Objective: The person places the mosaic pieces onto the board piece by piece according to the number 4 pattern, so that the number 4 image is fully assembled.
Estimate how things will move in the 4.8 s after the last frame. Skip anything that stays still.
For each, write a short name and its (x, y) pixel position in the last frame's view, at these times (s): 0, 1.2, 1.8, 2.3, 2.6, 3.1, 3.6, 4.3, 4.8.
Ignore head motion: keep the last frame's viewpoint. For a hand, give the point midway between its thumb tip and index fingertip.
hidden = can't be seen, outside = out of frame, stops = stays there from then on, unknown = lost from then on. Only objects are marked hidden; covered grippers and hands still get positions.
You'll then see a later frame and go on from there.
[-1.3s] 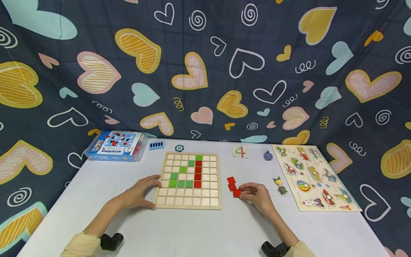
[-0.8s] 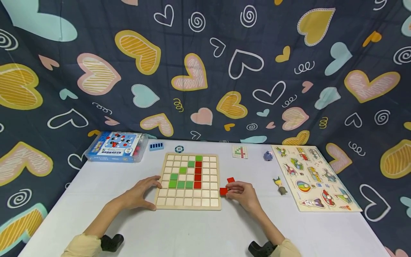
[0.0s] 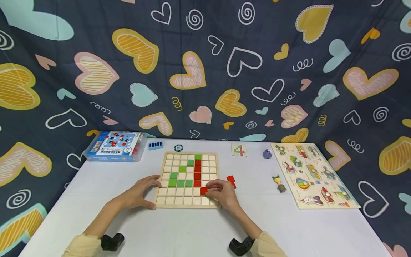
red square mosaic tile: (233, 186) (233, 186) (233, 186) (231, 187) (231, 187) (229, 188) (224, 189) (209, 195) (202, 200)
right hand: (204, 190) (199, 190) (231, 185) (231, 187) (232, 186) (230, 188) (224, 190) (210, 195) (203, 200)

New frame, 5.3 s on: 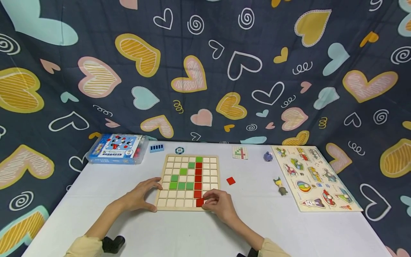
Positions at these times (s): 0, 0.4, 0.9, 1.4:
right hand: (200, 203) (198, 202) (226, 182) (229, 181)

